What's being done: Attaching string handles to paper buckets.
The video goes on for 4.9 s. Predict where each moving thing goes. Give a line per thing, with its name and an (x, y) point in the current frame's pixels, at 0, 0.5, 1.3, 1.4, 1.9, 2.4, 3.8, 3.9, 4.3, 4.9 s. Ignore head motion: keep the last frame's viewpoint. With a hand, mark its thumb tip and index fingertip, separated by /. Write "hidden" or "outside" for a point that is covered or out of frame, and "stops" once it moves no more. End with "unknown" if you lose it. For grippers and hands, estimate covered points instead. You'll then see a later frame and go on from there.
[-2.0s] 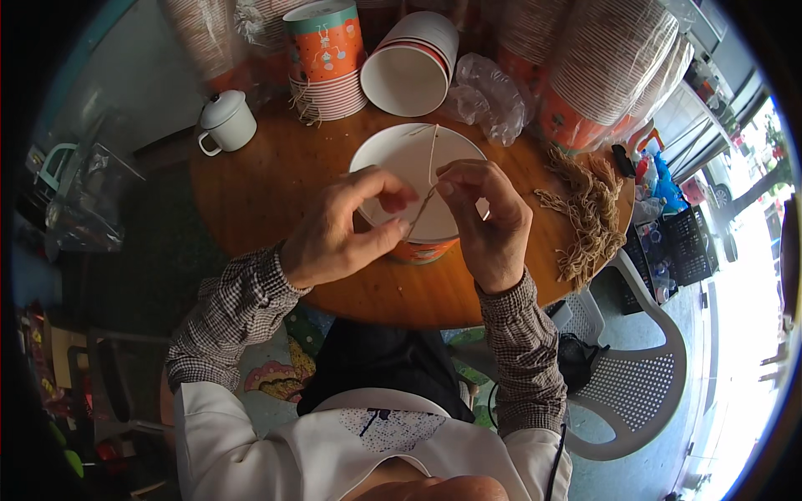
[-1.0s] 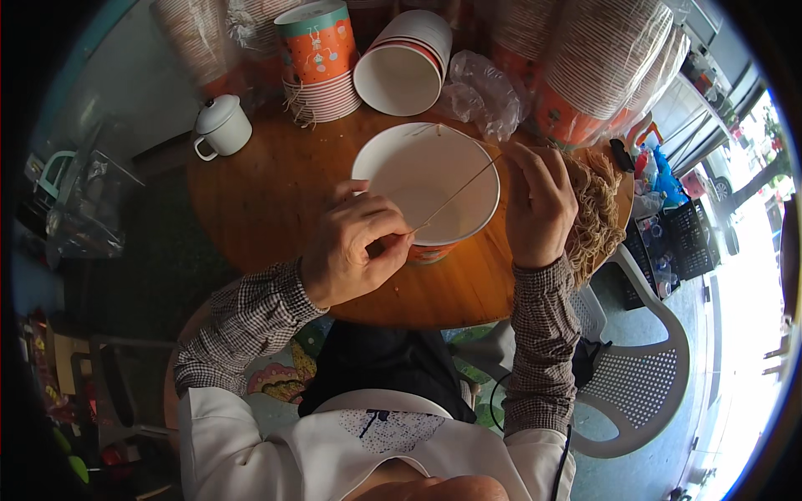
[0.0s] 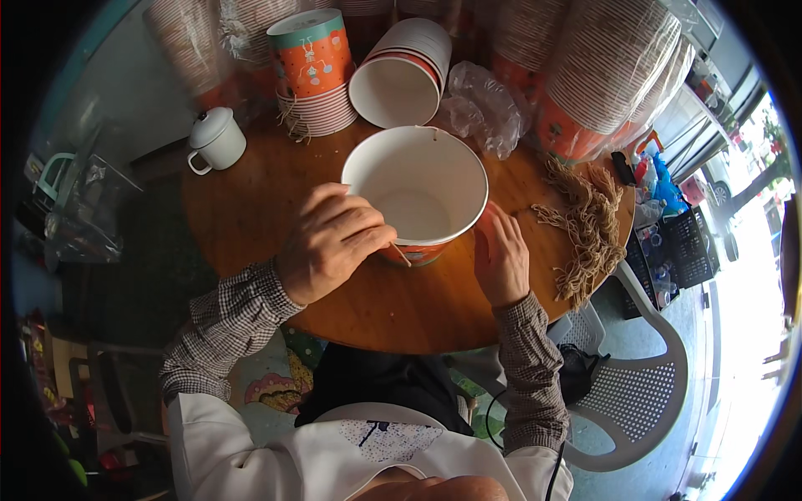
orange paper bucket: (415, 192) (393, 101) (307, 43) (309, 41) (310, 47) (319, 54) stops
orange paper bucket: (393, 91) (393, 91) (393, 91) (393, 91) (393, 91) (393, 91) (384, 141) (398, 139) (398, 139) (420, 131)
left hand: (382, 240)/(389, 230) (321, 113)/(313, 109) (268, 48)/(251, 48) (276, 23)/(250, 15) (288, 32)/(263, 25) (364, 107)/(356, 85) (330, 175)/(329, 186) (341, 185)/(335, 205) (428, 222)/(425, 214) (426, 194)/(422, 180)
right hand: (484, 227)/(481, 205) (494, 183)/(490, 175) (463, 208)/(459, 195) (461, 208)/(458, 196) (458, 208)/(456, 199) (439, 119)/(448, 109) (560, 188)/(562, 188) (561, 187)/(565, 187) (559, 184)/(564, 187) (526, 180)/(527, 178)

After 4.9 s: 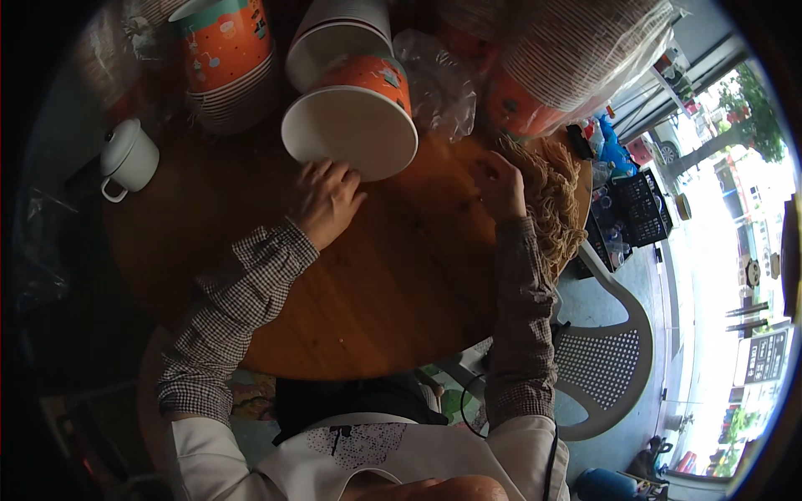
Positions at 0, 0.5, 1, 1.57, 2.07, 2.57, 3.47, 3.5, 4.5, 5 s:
orange paper bucket: (352, 120) (316, 122) (352, 117) (352, 117) (352, 117) (352, 117) (352, 117) (352, 117) (344, 119) (343, 118)
piece of tan twine: hidden hidden (443, 180) (446, 180) (447, 180) (443, 183) hidden hidden (370, 171) (365, 175)
left hand: (363, 190)/(358, 175) (366, 174)/(354, 186) (363, 180)/(358, 177) (367, 181)/(362, 196) (365, 183)/(364, 179) (365, 187)/(363, 180) (372, 174)/(373, 150) (373, 172)/(372, 144) (358, 199)/(353, 163) (355, 197)/(350, 161)
right hand: (477, 163)/(478, 160) (400, 180)/(396, 178) (378, 188)/(381, 179) (380, 191)/(382, 185) (379, 192)/(380, 180) (382, 189)/(384, 184) (466, 124)/(463, 125) (459, 123)/(455, 125) (376, 175)/(378, 173) (375, 180)/(376, 181)

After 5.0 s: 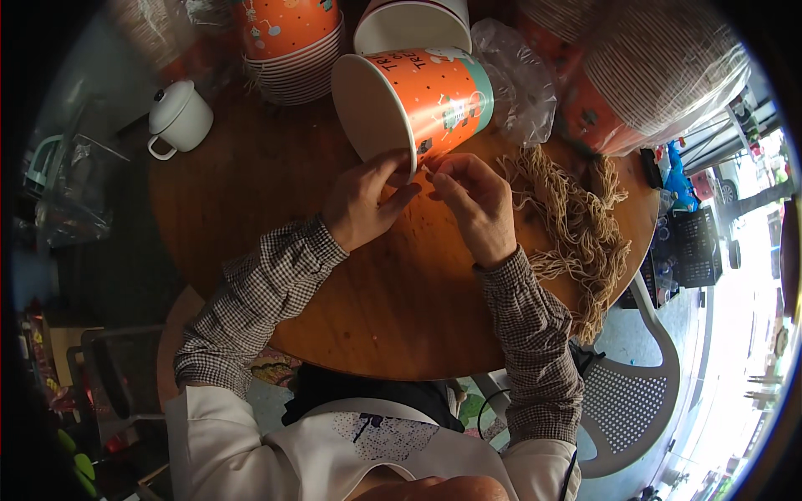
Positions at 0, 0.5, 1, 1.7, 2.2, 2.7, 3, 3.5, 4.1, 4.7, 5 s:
orange paper bucket: (411, 105) (408, 102) (403, 98) (403, 98) (403, 98) (410, 106) (399, 110) stops
piece of tan twine: (429, 169) (494, 178) (500, 179) (501, 184) (480, 171) (509, 192) (508, 192) (510, 192) (509, 193) (512, 186) (516, 187)
left hand: (416, 190)/(415, 151) (411, 172)/(404, 184) (416, 180)/(409, 178) (414, 185)/(411, 176) (406, 163)/(387, 136) (417, 173)/(413, 137) (423, 186)/(422, 148) (423, 189)/(426, 155) (409, 170)/(414, 162) (392, 155)/(405, 150) (407, 167)/(416, 162)
right hand: (440, 176)/(440, 178) (428, 189)/(430, 180) (428, 187)/(436, 178) (429, 185)/(436, 184) (443, 164)/(445, 165) (438, 159)/(441, 156) (431, 164)/(437, 161) (430, 166)/(438, 160) (432, 173)/(439, 165) stops

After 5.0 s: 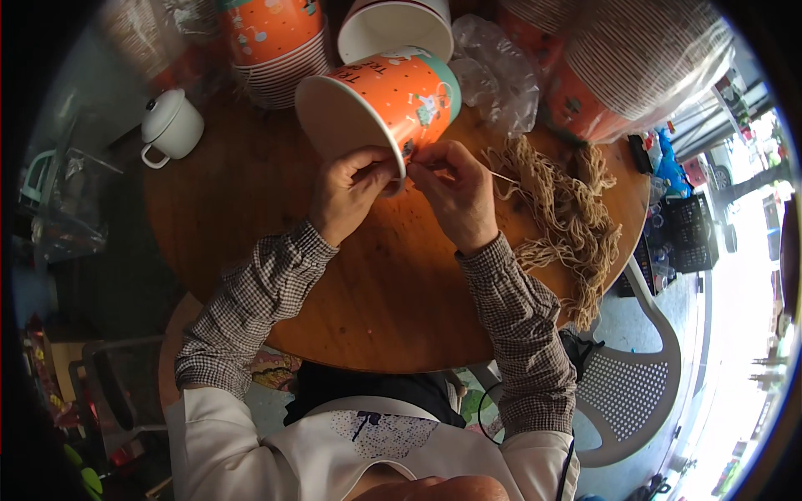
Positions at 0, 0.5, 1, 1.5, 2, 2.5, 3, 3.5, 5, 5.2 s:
orange paper bucket: (378, 110) (397, 112) (355, 138) (347, 146) (292, 172) (326, 130) (316, 153) (343, 121) (356, 123) (358, 126)
piece of tan twine: (499, 175) (490, 201) (448, 185) (417, 191) (407, 203) (465, 187) (461, 194) (430, 185) (444, 188) (438, 173)
bundle of tan twine: (565, 215) (570, 212) (591, 172) (586, 198) stops
left hand: (390, 162)/(399, 156) (390, 177)/(391, 168) (325, 209)/(331, 201) (314, 215)/(317, 206) (268, 249)/(268, 231) (331, 183)/(331, 171) (374, 243)/(375, 239) (392, 138)/(392, 137) (423, 171)/(423, 165) (420, 168)/(420, 165)
right hand: (413, 171)/(420, 160) (558, 225)/(560, 216) (565, 155)/(558, 144) (445, 199)/(438, 173) (446, 182)/(444, 169) (394, 168)/(397, 168) (385, 186)/(385, 176) (432, 173)/(432, 166) (446, 165)/(446, 155) (440, 172)/(440, 165)

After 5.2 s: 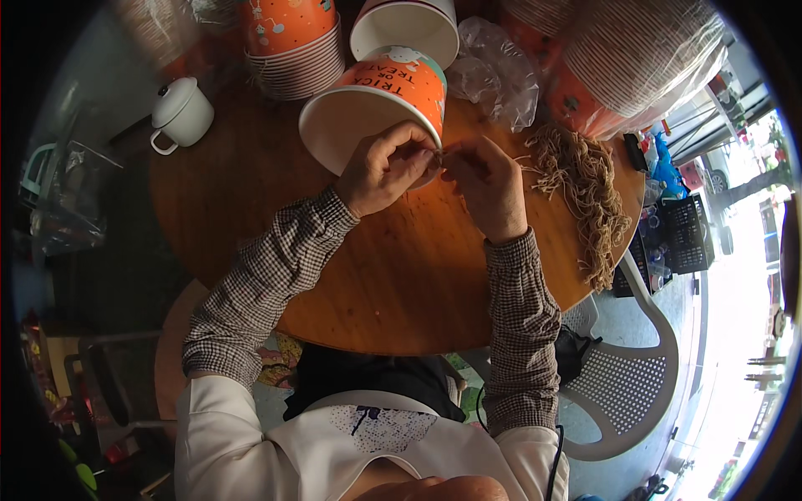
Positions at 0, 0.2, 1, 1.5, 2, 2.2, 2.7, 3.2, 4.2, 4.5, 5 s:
orange paper bucket: (376, 113) (374, 114) (358, 108) (362, 109) (364, 109) (359, 110) (368, 111) (361, 111) stops
piece of tan twine: (449, 160) (447, 161) (443, 175) (452, 171) (446, 186) (440, 191) (441, 194) (439, 195) (435, 190) (433, 195) (439, 189)
left hand: (433, 154)/(432, 152) (431, 153)/(435, 150) (422, 140)/(427, 140) (423, 142)/(422, 135) (431, 141)/(435, 144) (434, 149)/(443, 147) (436, 155)/(441, 154) (433, 146)/(436, 148) (430, 150)/(436, 143) (428, 156)/(435, 144) (425, 149)/(437, 154)
right hand: (450, 160)/(450, 154) (451, 156)/(450, 152) (453, 151)/(454, 144) (479, 141)/(481, 137) (447, 163)/(448, 152) (450, 161)/(449, 151) (453, 150)/(455, 141) (451, 160)/(454, 151) (446, 163)/(453, 158) (447, 162)/(455, 156) (447, 158)/(448, 149)

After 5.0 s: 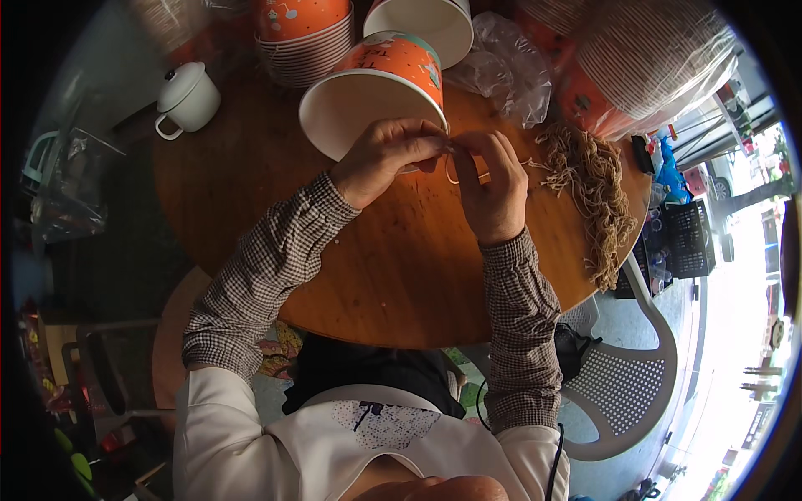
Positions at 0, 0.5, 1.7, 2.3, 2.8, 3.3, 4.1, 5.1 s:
orange paper bucket: (375, 100) (378, 101) (392, 101) (384, 100) (410, 118) (438, 125) (425, 159) (401, 67)
piece of tan twine: (451, 180) (450, 182) (464, 148) (432, 206) (502, 162) (526, 86) (491, 17) (470, 64)
left hand: (438, 140)/(450, 146) (442, 137)/(454, 143) (452, 152)/(466, 130) (451, 163)/(457, 146) (404, 98)/(404, 93) (406, 44)/(398, 46) (401, 79)/(389, 78) (421, 103)/(442, 124)
right hand: (460, 150)/(462, 141) (462, 153)/(462, 139) (477, 143)/(472, 139) (454, 161)/(463, 144) (584, 99)/(587, 89) (626, 18)/outside (560, 5)/outside (517, 42)/(498, 27)

